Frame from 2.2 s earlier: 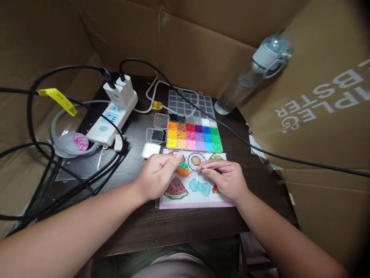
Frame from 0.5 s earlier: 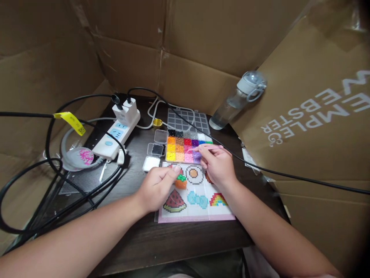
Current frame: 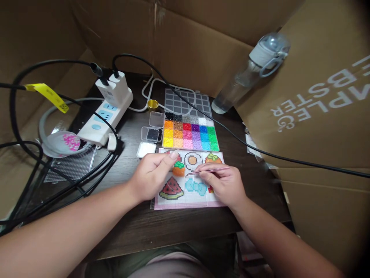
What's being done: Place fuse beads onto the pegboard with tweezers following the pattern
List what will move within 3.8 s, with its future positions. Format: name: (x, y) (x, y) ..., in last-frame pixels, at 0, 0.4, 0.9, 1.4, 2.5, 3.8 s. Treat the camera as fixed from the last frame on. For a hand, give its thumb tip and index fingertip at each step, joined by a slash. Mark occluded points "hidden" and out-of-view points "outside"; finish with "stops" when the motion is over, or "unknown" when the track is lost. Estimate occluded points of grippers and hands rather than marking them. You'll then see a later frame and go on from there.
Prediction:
pink tweezers: (207, 171) (207, 170) (206, 171) (206, 171) (198, 131) (206, 169)
right hand: (200, 171)/(198, 174) (200, 171)/(198, 174) (199, 171)/(197, 174) (198, 172)/(196, 173) (191, 130)/(188, 131) (198, 170)/(195, 171)

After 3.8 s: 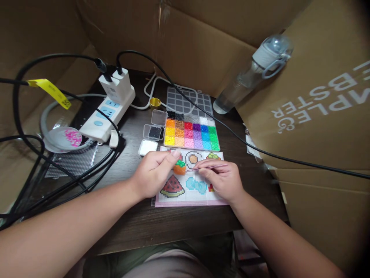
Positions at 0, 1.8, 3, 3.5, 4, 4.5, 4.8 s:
pink tweezers: (207, 168) (217, 143) (210, 170) (216, 148) (201, 129) (208, 131) (210, 169)
right hand: (199, 169)/(197, 170) (204, 151)/(200, 152) (198, 170)/(195, 172) (205, 146)/(201, 147) (195, 126)/(192, 129) (203, 128)/(197, 132) (201, 169)/(198, 168)

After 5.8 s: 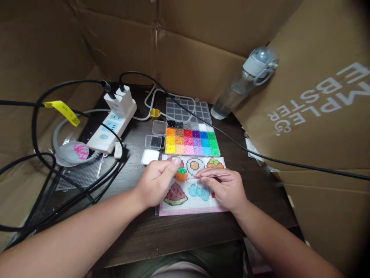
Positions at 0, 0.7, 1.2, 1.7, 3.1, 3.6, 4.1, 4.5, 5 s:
pink tweezers: (210, 176) (201, 138) (205, 155) (210, 175) hidden (200, 137) (209, 162) (208, 177) (208, 177)
right hand: (202, 177)/(199, 178) (195, 135)/(192, 138) unknown

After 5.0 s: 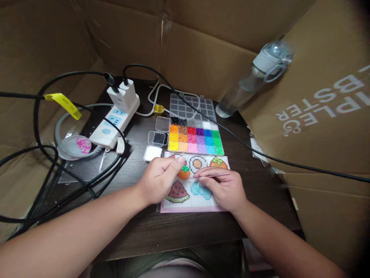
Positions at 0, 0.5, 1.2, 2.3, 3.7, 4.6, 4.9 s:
pink tweezers: (211, 175) (214, 184) (206, 185) (207, 190) (205, 131) (207, 185) (206, 186)
right hand: (199, 177)/(197, 179) (200, 180)/(199, 180) (195, 181)/(194, 177) (197, 183)/(192, 181) (199, 128)/(197, 130) (195, 179)/(192, 175) (195, 180)/(191, 177)

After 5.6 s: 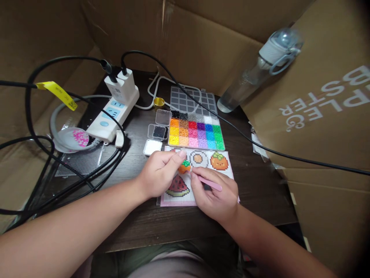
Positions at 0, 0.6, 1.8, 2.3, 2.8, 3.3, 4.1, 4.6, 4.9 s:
pink tweezers: (206, 181) (211, 122) (213, 174) (206, 176) (208, 177) (217, 128) (218, 134) (220, 164) (215, 162)
right hand: (195, 175)/(191, 171) (203, 120)/(202, 122) (199, 171)/(196, 167) (194, 172)/(191, 168) (195, 172)/(192, 168) (208, 128)/(205, 127) (208, 133)/(207, 131) (208, 165)/(203, 163) (205, 163)/(201, 163)

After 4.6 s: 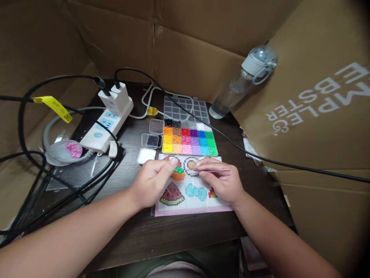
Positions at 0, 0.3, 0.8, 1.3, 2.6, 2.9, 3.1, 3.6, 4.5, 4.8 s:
pink tweezers: (212, 171) (207, 169) (207, 170) (207, 169) (204, 133) (190, 126) (188, 127) (203, 136) (205, 174) (205, 174)
right hand: (200, 173)/(196, 170) (198, 171)/(194, 170) (196, 169)/(193, 170) (197, 169)/(193, 169) (197, 132)/(193, 133) (184, 125)/(179, 128) (179, 124)/(174, 128) (196, 135)/(190, 138) (196, 175)/(193, 176) (196, 174)/(193, 176)

